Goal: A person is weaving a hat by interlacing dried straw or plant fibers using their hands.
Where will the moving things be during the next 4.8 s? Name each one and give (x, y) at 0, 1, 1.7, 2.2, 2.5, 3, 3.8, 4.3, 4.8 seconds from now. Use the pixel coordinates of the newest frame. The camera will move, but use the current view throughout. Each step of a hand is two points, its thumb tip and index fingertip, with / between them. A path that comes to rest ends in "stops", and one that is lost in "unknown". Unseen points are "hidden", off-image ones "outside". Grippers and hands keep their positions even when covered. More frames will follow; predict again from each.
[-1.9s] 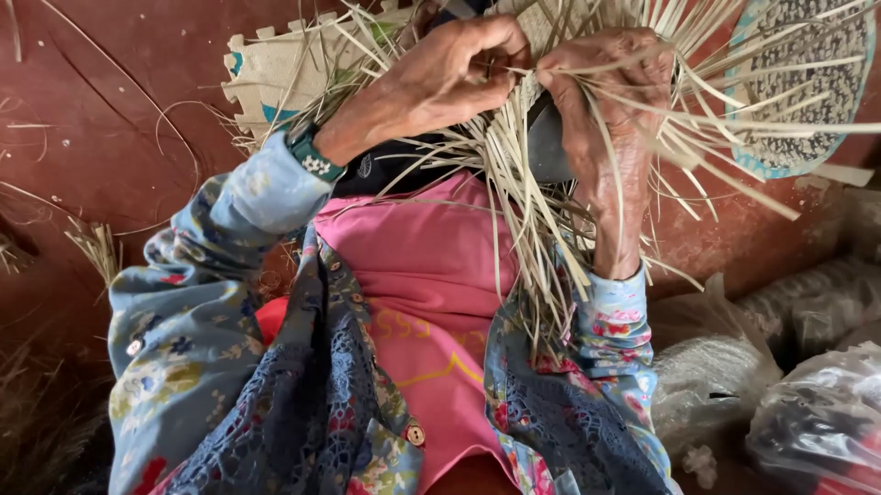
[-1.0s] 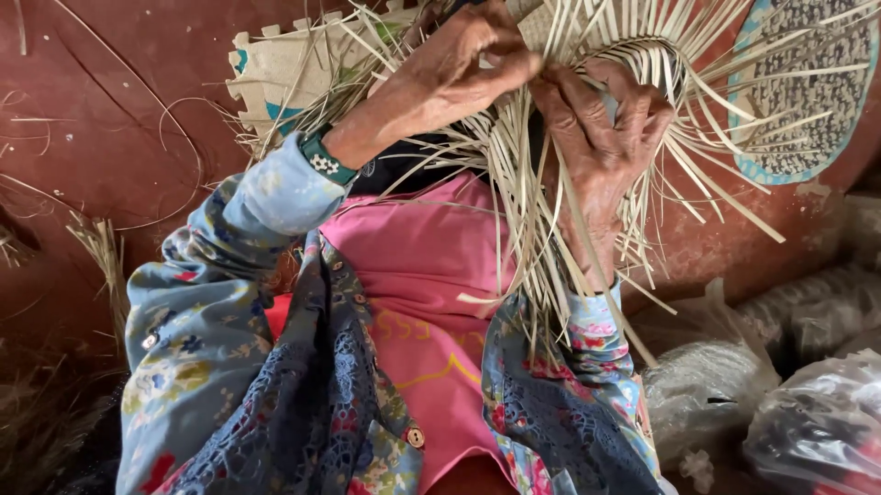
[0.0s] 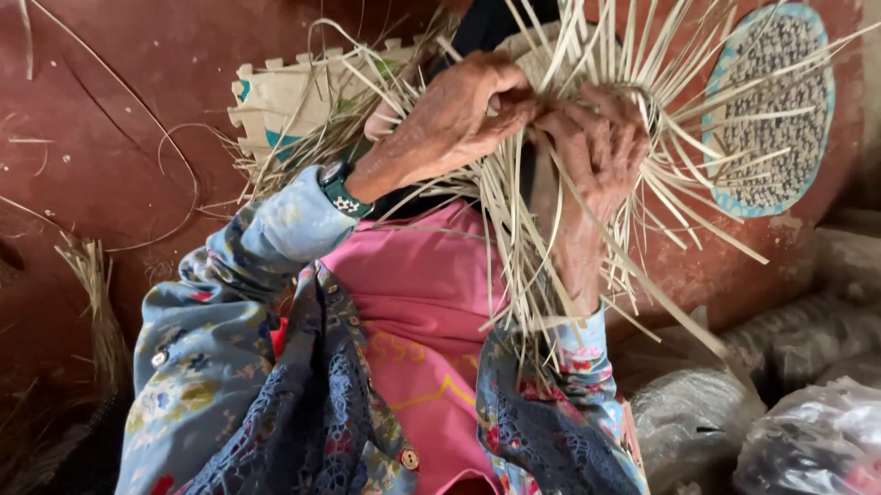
partly woven straw hat on a gray mold: (564, 131) (565, 131) (571, 126) (566, 130) (572, 131) (579, 132) (584, 132) (594, 128) (595, 126)
left hand: (521, 115)/(512, 98) (535, 118)/(520, 118) (531, 110)/(529, 97) (543, 110)/(531, 91) (545, 102)/(535, 99) (545, 105)/(527, 98) (545, 108)/(533, 92) (550, 110)/(561, 76) (552, 111)/(563, 98)
right hand: (526, 117)/(537, 116) (544, 81)/(560, 100) (549, 110)/(554, 132) (589, 67)/(594, 63) (570, 79)/(588, 87) (574, 141)/(585, 126) (565, 126)/(573, 112) (561, 124)/(585, 79) (553, 120)/(571, 104)

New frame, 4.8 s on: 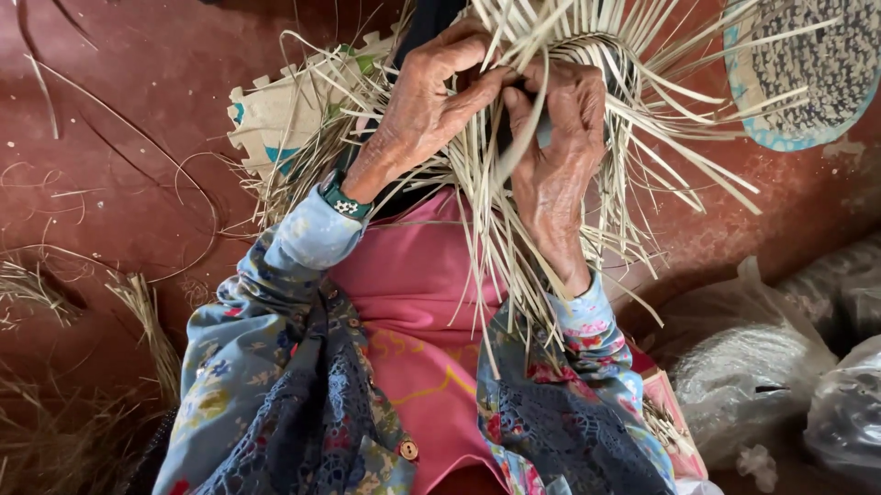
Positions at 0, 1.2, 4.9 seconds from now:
partly woven straw hat on a gray mold: (551, 89) (562, 135) (499, 135)
left hand: (504, 82)/(511, 66) (534, 114)/(637, 47) (569, 70)/(572, 40)
right hand: (503, 92)/(517, 72) (479, 217)/(481, 211) (668, 63)/(617, 43)

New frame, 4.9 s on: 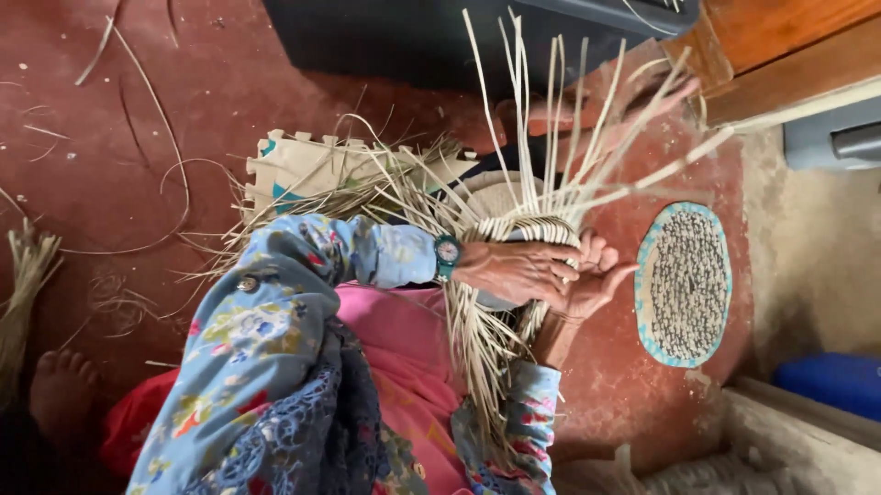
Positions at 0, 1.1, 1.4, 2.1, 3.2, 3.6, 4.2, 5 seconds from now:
partly woven straw hat on a gray mold: (516, 254) (514, 240) (531, 225) (520, 222) (538, 240) (533, 235) (529, 239) (537, 231)
left hand: (573, 241)/(589, 225) (533, 273)/(529, 268) (567, 251)/(584, 248) (530, 192)/(510, 187) (513, 213)/(513, 183) (526, 205)/(518, 196) (395, 173)/(397, 178) (422, 236)/(417, 225)
right hand: (634, 265)/(617, 238) (577, 266)/(555, 248) (572, 273)/(565, 270) (538, 245)/(525, 243) (550, 268)/(534, 271) (540, 261)/(527, 265) (526, 260)/(529, 260) (539, 256)/(545, 239)

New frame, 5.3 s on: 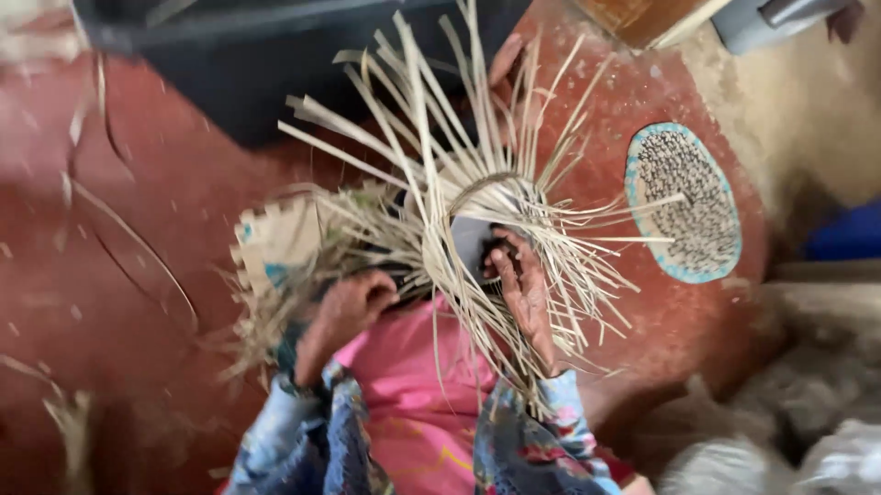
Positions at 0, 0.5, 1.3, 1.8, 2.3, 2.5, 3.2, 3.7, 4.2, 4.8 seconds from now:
partly woven straw hat on a gray mold: (485, 231) (492, 233) (517, 238) (514, 236) (524, 237) stops
left hand: (391, 299)/(391, 287) (398, 316)/(408, 308) (426, 328)/(433, 326) (455, 299)/(451, 315) (422, 245)/(415, 228) (421, 246)/(419, 242) (393, 252)/(393, 256) (405, 209)/(410, 190) (391, 235)/(388, 233) (398, 216)/(390, 217)
right hand: (496, 249)/(494, 230) (500, 260)/(496, 234) (530, 272)/(526, 248) (529, 264)/(522, 244) (534, 259)/(523, 244) (534, 259)/(525, 244) (536, 259)/(528, 243) (534, 254)/(527, 242) stops

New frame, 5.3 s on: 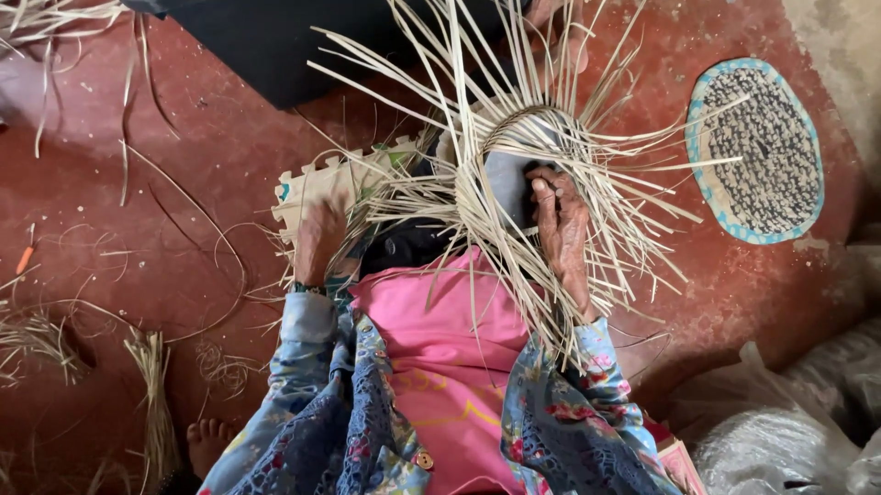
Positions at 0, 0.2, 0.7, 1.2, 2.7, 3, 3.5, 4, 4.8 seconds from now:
single long straw strip: hidden hidden hidden hidden hidden hidden hidden (350, 78) (530, 115)
left hand: (347, 198)/(332, 200) (374, 248)/(375, 243) (422, 186)/(424, 146) (412, 190)/(413, 161) (342, 170)/(341, 156) (352, 154)/(388, 158) (349, 108)/(362, 104) (333, 114)/(364, 114) (440, 152)/(454, 185)
right hand: (539, 181)/(530, 177) (539, 181)/(530, 176) (539, 177)/(531, 175) (538, 176)/(531, 174) (542, 171)/(535, 166) (542, 169)/(535, 163) (533, 170)/(527, 165) (576, 192)/(574, 185) (493, 132)/(478, 139)

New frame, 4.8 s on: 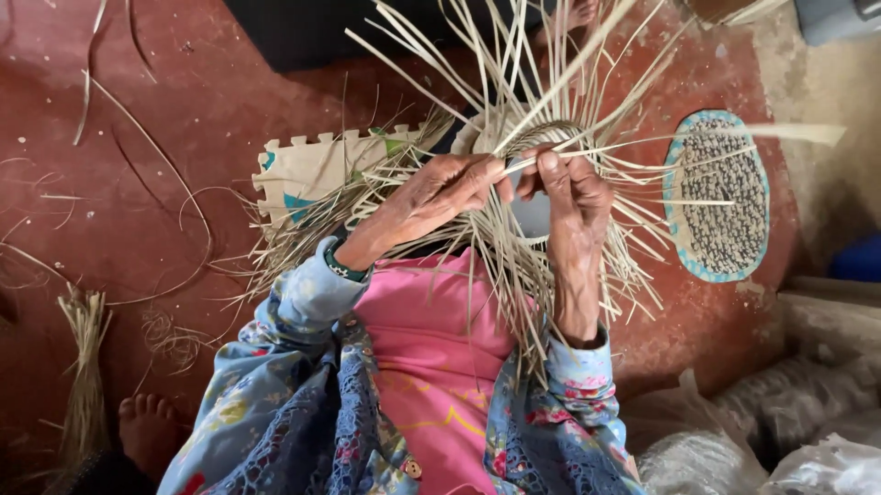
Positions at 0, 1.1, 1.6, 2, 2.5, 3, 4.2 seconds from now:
single long straw strip: (592, 148) (423, 118) (511, 184) (515, 163) (517, 179) (551, 164) (471, 164)
left hand: (497, 167)/(500, 202) (421, 157)/(431, 142) (445, 173)/(432, 209) (226, 107)/(235, 114) (496, 181)/(495, 175) (442, 150)/(436, 165) (460, 226)/(453, 224)
right hand: (548, 156)/(528, 159) (543, 178)/(530, 185) (637, 181)/(623, 180) (787, 209)/(803, 205) (530, 194)/(526, 170) (558, 165)/(561, 161) (482, 178)/(488, 183)

